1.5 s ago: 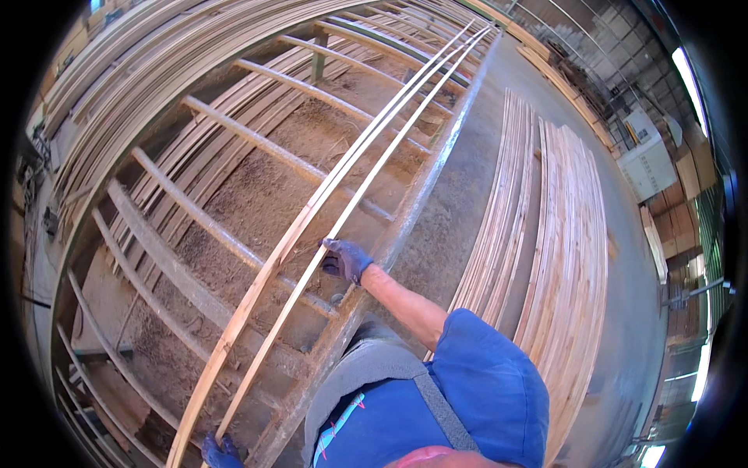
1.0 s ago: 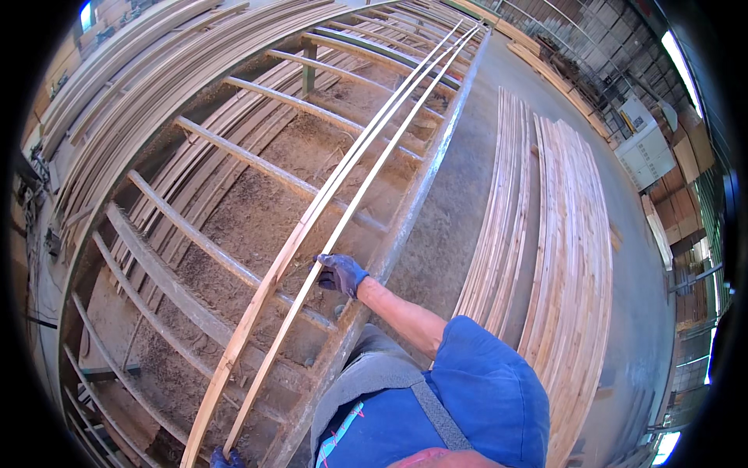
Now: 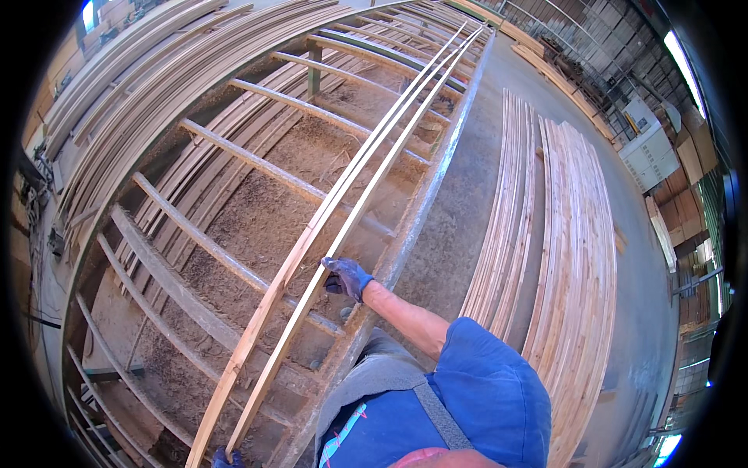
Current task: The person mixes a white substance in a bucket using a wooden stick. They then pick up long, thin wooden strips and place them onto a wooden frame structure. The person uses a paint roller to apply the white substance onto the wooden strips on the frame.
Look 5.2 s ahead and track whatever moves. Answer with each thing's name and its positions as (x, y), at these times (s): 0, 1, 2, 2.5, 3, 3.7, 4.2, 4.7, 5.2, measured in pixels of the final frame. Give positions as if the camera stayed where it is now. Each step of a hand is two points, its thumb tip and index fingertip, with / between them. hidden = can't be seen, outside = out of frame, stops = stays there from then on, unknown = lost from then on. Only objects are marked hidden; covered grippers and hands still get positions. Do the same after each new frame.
thin wooden strip: (351, 222) (336, 237) hidden hidden hidden hidden (294, 318) stops
wide wooden plank: hidden hidden (531, 438) (531, 438) (531, 438) (495, 461) (435, 448) (424, 424) (417, 398)
left hand: (235, 453)/(219, 447) (253, 428)/(239, 419) (380, 456)/(380, 451) outside outside outside outside outside outside
right hand: (326, 259)/(323, 264) (339, 281)/(339, 276) outside outside outside outside outside (431, 433)/(412, 427) (397, 448)/(376, 454)

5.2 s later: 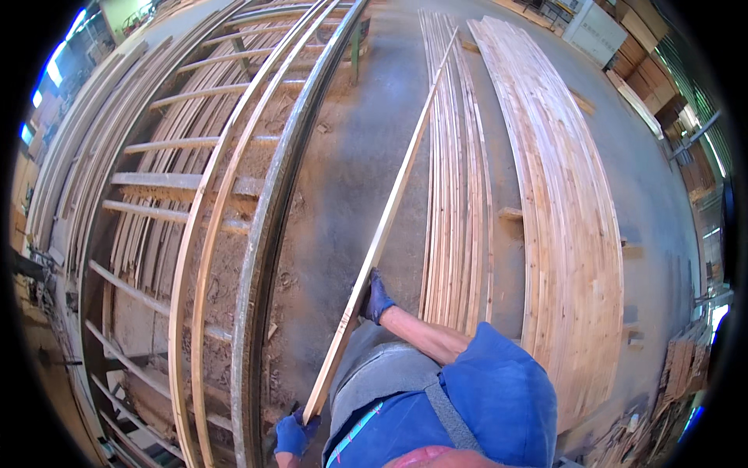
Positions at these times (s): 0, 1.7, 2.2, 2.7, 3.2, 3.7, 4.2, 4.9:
wide wooden plank: (387, 222) (272, 213) (208, 139) (203, 124) (197, 139) (171, 140) (163, 136) (161, 145)
left hand: (317, 420)/(309, 414) (256, 456)/(247, 456) outside (213, 439)/(186, 431) (206, 436)/(186, 428) (180, 424)/(167, 420) (156, 411)/(144, 403) (158, 411)/(150, 407)
right hand: (376, 267)/(356, 279) (282, 117)/(271, 125) (219, 144)/(210, 158) (210, 148)/(211, 155) (207, 158)/(209, 164) (185, 151)/(186, 161) (168, 162)/(176, 172) (170, 167)/(175, 176)

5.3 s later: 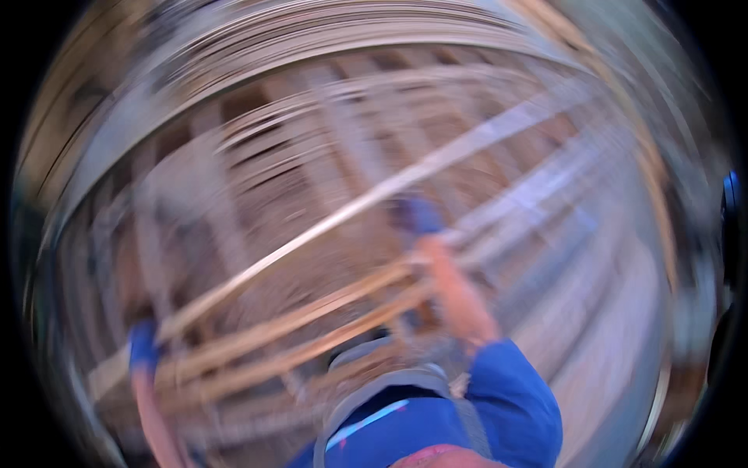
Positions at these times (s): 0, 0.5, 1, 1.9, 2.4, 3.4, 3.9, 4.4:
thin wooden strip: (392, 310) (392, 310) (392, 310) (446, 295) (474, 259) (514, 225) (507, 223) (439, 253)
pair of thin wooden strips: (374, 283) (374, 283) (374, 283) (374, 283) (374, 283) (514, 215) (511, 216) (436, 246)
wide wooden plank: (362, 205) (322, 226) (314, 142) (341, 135) stops
left hand: (171, 331)/(164, 323) (191, 284)/(188, 274) (197, 188)/(192, 180) (300, 357)/(288, 335) (270, 352)/(267, 338) (347, 316)/(337, 284) (324, 315)/(308, 290) (393, 335)/(388, 330)
right hand: (422, 203)/(408, 210) (473, 186)/(451, 190) (433, 127)/(424, 138) (450, 326)/(456, 307) (491, 289)/(494, 283) (551, 217)/(541, 220) (534, 222)/(526, 229) (544, 224)/(533, 227)

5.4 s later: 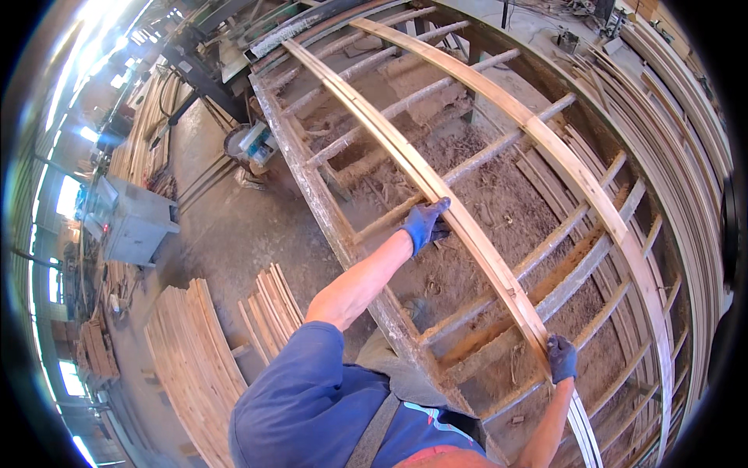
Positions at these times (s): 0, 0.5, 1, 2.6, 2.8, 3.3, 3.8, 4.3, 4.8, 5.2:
thin wooden strip: (497, 281) (500, 282) (518, 341) (553, 421) (550, 421) (506, 357) (484, 326) (471, 311) (564, 416) (559, 429)
pair of thin wooden strips: (506, 275) (512, 273) (594, 426) stops
left hand: (449, 199)/(446, 204) (451, 198)/(447, 201) (416, 187)/(423, 197) (392, 185)/(411, 194) (394, 190)/(412, 198) (394, 195)/(416, 207) (384, 207)/(403, 216) (389, 215)/(408, 220) (417, 218)/(422, 223) (427, 214)/(427, 218)
right hand: (552, 338)/(551, 340) (555, 335)/(557, 332) (520, 398)/(528, 394) (546, 423)/(543, 413) (546, 422)/(542, 413) (548, 421)/(545, 413) (550, 425)/(547, 413) (553, 423)/(548, 409) (550, 408)/(549, 401) (548, 410)/(546, 402)

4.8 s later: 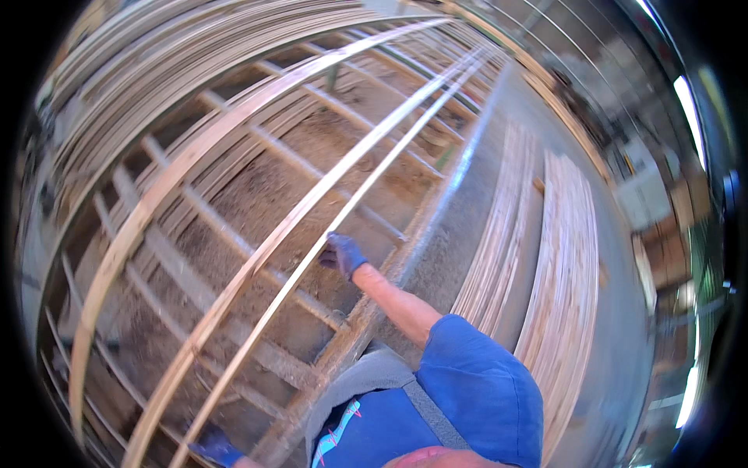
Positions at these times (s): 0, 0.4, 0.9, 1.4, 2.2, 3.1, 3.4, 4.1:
thin wooden strip: (341, 218) (359, 215) (351, 212) (273, 262) (190, 340) hidden hidden hidden
pair of thin wooden strips: (310, 201) (310, 201) (310, 201) (267, 255) (180, 330) hidden hidden hidden
left hand: (184, 416)/(189, 407) (178, 407)/(184, 402) (170, 411)/(176, 408) (154, 399)/(161, 388) outside (388, 434)/(377, 430) outside outside
right hand: (335, 237)/(328, 239) (336, 240)/(329, 243) (327, 222)/(329, 231) (324, 235)/(326, 236) (258, 278)/(235, 265) outside outside outside

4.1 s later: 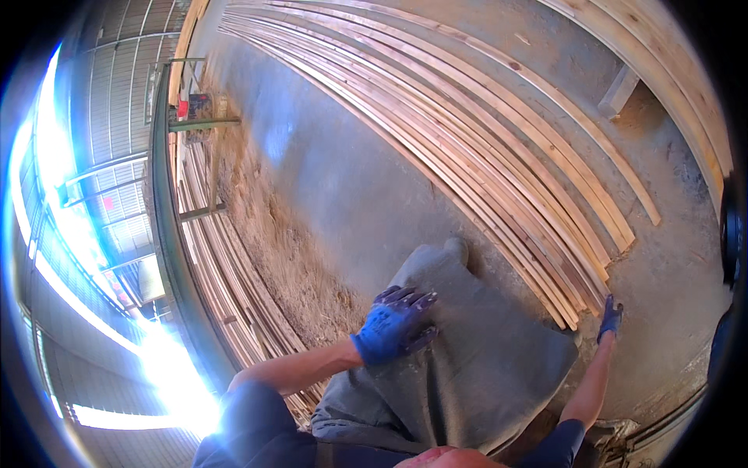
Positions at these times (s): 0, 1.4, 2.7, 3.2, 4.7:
narrow wooden slats: (520, 117) (501, 100) (553, 100) stops
thin wooden strip: (503, 135) (503, 135) (503, 135) (501, 150) (125, 369)
left hand: (432, 331)/(433, 297) (450, 326)/(450, 300) (440, 326)/(444, 299) (438, 326)/(447, 299) outside
right hand: (604, 295)/(613, 298) (606, 236)/(611, 226) (589, 244)/(597, 235) (575, 267)/(585, 257) (236, 341)/(242, 348)

